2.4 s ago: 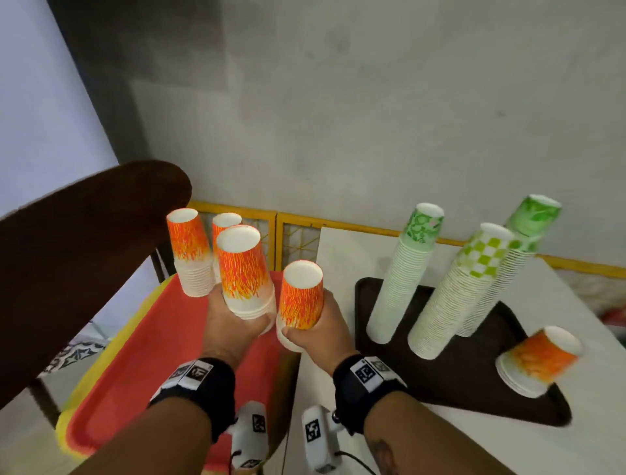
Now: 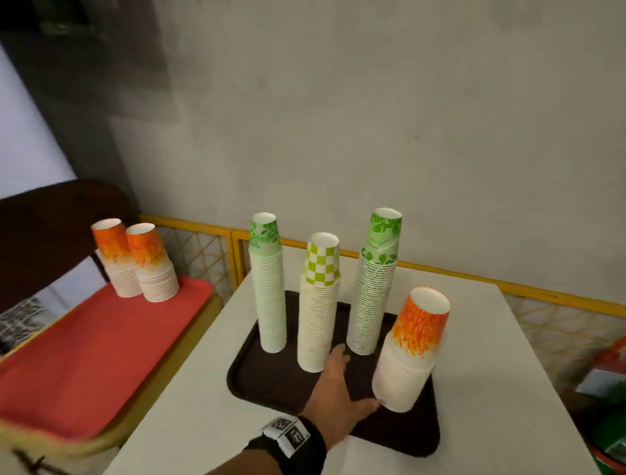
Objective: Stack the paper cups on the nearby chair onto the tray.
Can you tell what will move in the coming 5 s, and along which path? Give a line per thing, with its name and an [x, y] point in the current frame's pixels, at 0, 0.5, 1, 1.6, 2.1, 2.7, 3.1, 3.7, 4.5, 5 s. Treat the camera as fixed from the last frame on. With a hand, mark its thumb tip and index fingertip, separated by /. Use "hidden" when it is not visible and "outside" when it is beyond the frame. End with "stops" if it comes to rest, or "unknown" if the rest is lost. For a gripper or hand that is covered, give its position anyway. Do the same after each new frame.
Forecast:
stack of orange flame paper cups: [152, 262] [152, 262] [152, 262] hidden hidden [173, 276] [169, 272] [171, 265] [422, 244] [418, 288]
stack of orange flame paper cups: [116, 258] [116, 258] [116, 258] [116, 258] [116, 258] [119, 256] [106, 258] [88, 258] [329, 236] [361, 200]

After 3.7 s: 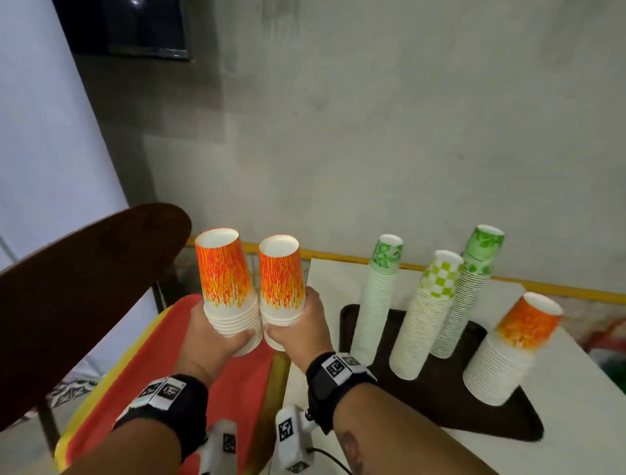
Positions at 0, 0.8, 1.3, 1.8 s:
stack of orange flame paper cups: [282, 288] [556, 258] [508, 294] [515, 313]
stack of orange flame paper cups: [227, 288] [511, 257] [543, 226] hidden
left hand: [255, 335]/[243, 305] [541, 325]/[501, 281] [569, 295]/[525, 251] unknown
right hand: [261, 326]/[288, 295] [583, 321]/[610, 267] [516, 341]/[530, 311] unknown

